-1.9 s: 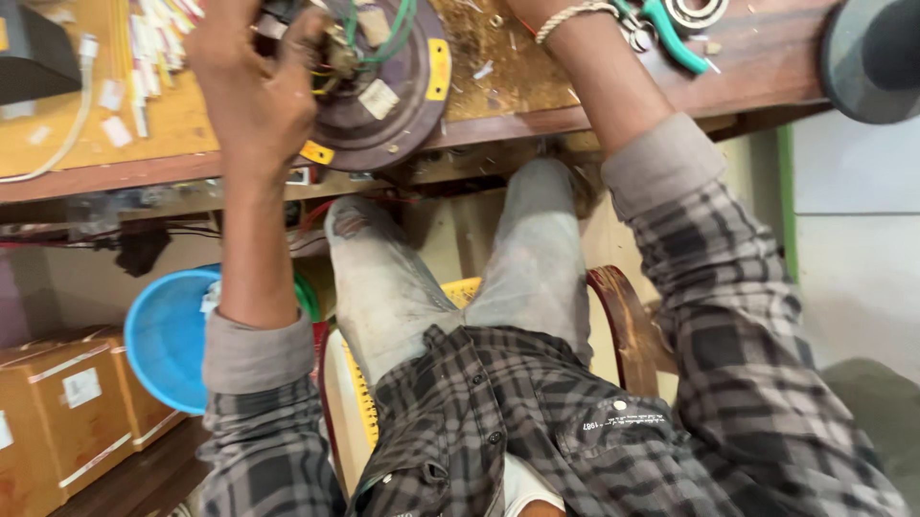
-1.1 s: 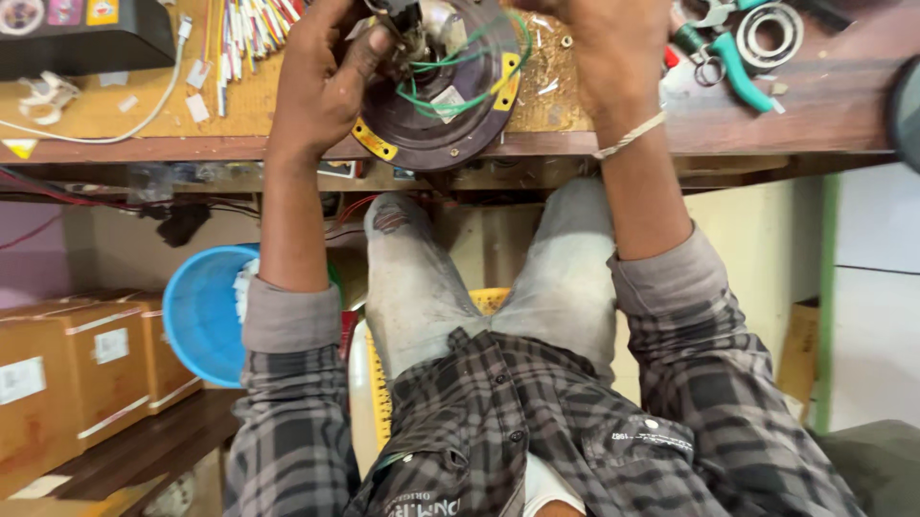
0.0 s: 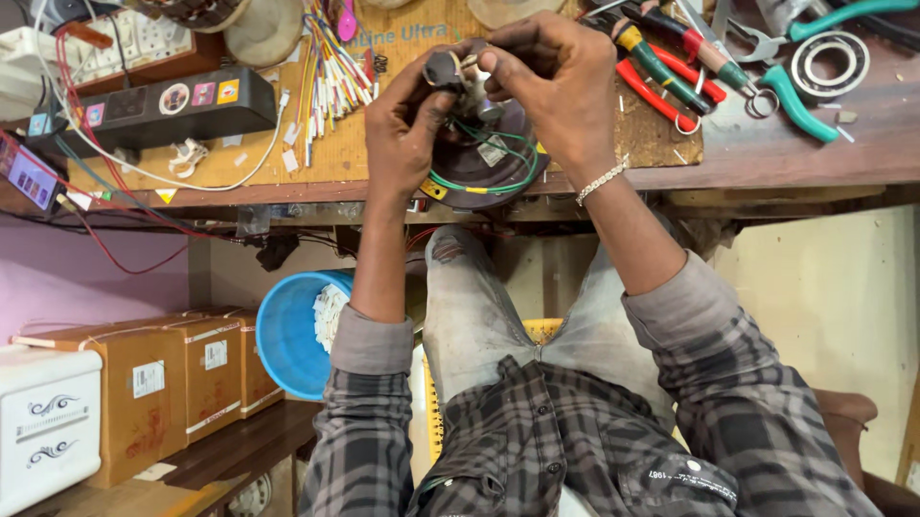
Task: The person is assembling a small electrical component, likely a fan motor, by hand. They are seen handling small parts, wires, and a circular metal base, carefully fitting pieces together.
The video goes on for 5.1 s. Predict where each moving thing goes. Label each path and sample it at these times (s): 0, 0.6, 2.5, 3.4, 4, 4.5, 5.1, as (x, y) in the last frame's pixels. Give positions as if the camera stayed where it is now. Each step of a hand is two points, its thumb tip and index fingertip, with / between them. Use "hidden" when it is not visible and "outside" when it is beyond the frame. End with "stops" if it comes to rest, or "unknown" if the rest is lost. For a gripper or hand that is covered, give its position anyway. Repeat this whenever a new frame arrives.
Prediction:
round purple fan motor with shaft and wires: (486, 129) (460, 141) (481, 136) (490, 125) (488, 131) (494, 127) (477, 125)
left hand: (450, 95)/(446, 53) (466, 93)/(423, 24) (455, 92)/(437, 83) (468, 87)/(442, 58) (472, 84)/(430, 65) (479, 92)/(445, 72) (482, 80)/(442, 57)
right hand: (483, 54)/(491, 48) (446, 126)/(440, 43) (663, 77)/(673, 80) (615, 250)/(601, 249) (665, 181)/(659, 178) (639, 88)/(634, 81) (536, 78)/(545, 57)

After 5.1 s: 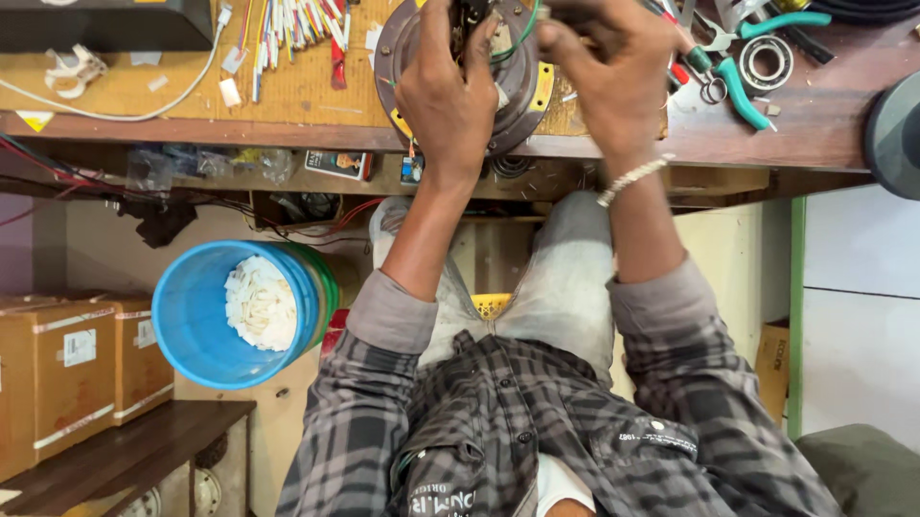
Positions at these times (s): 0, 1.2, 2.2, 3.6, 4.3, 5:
left hand: (485, 25)/outside (479, 27)/outside outside outside outside (484, 31)/outside
right hand: (541, 31)/(553, 11) outside outside (505, 3)/outside (497, 17)/outside (623, 104)/(607, 109)

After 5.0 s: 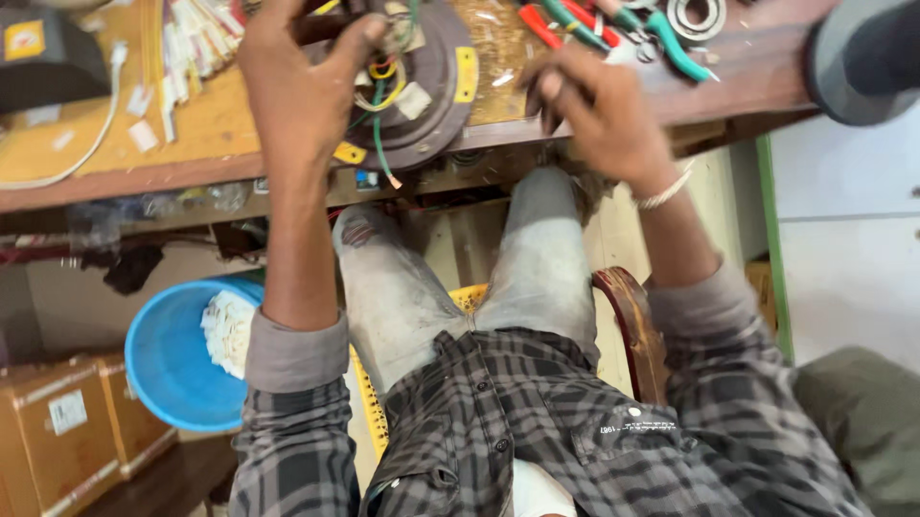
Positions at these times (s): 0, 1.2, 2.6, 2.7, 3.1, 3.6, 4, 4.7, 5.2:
round purple fan motor with shaft and wires: (391, 83) (421, 71) (378, 101) (385, 106) (382, 95) (392, 82) (399, 89) (390, 87) (372, 77)
left hand: (376, 26)/outside (362, 37)/outside outside outside outside/(355, 1) outside outside/(355, 7) (345, 2)/outside (385, 48)/outside
right hand: (544, 82)/(531, 89) (632, 254)/(621, 249) (381, 13)/outside outside (398, 27)/outside outside (420, 14)/outside (546, 33)/(535, 45) (564, 174)/(552, 179)

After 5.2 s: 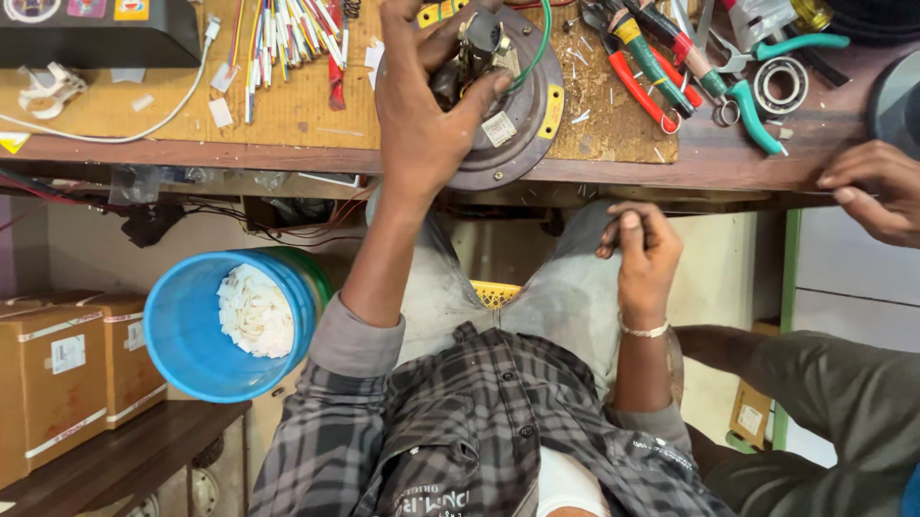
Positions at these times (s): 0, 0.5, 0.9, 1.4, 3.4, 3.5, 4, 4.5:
left hand: (503, 76)/(441, 1) (508, 67)/(484, 17) (514, 69)/(481, 15) (503, 67)/(471, 18) (378, 481)/(331, 431) (390, 498)/(346, 455) (357, 512)/(331, 485) (364, 508)/(344, 484)
right hand: (625, 213)/(611, 216) (582, 254)/(570, 255) (601, 253)/(589, 253) (717, 97)/(724, 95) (727, 170)/(730, 175) (717, 216)/(714, 222) (659, 336)/(658, 328) (646, 329)/(647, 320)

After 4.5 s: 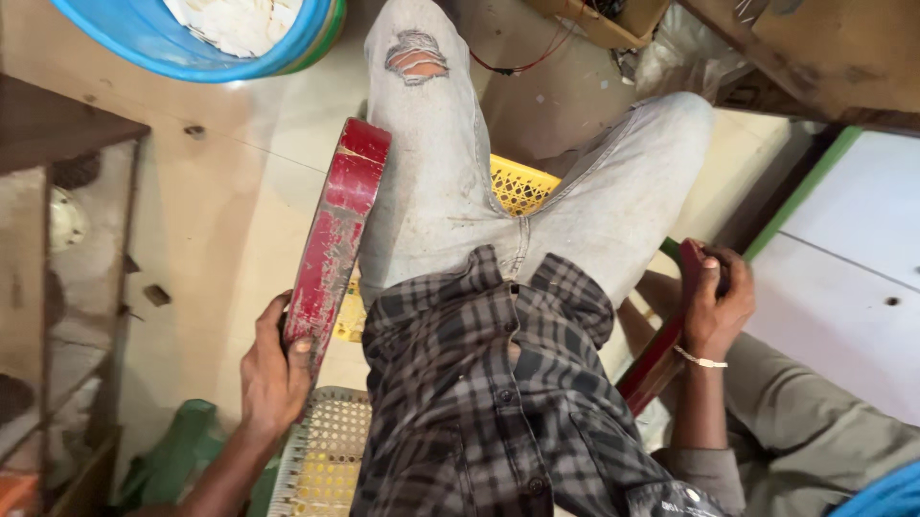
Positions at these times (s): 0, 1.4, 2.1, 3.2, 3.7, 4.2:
small metal pin: hidden hidden (528, 72) (639, 220) (758, 231) hidden
right hand: (712, 259)/(713, 249) outside (543, 84)/(528, 81) (656, 218)/(628, 197) (756, 245)/(720, 226) outside

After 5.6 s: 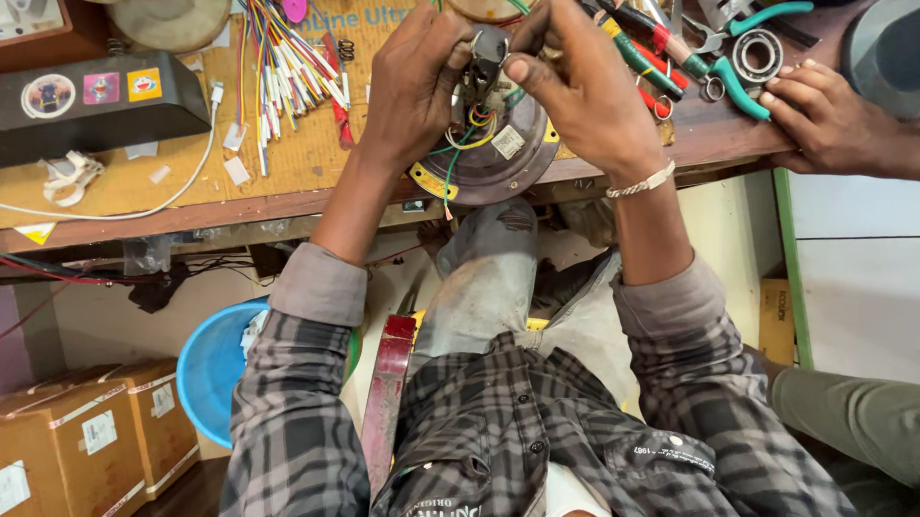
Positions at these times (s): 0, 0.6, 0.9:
right hand: (514, 61)/(527, 56) (532, 39)/(526, 64) (533, 38)/(530, 60)

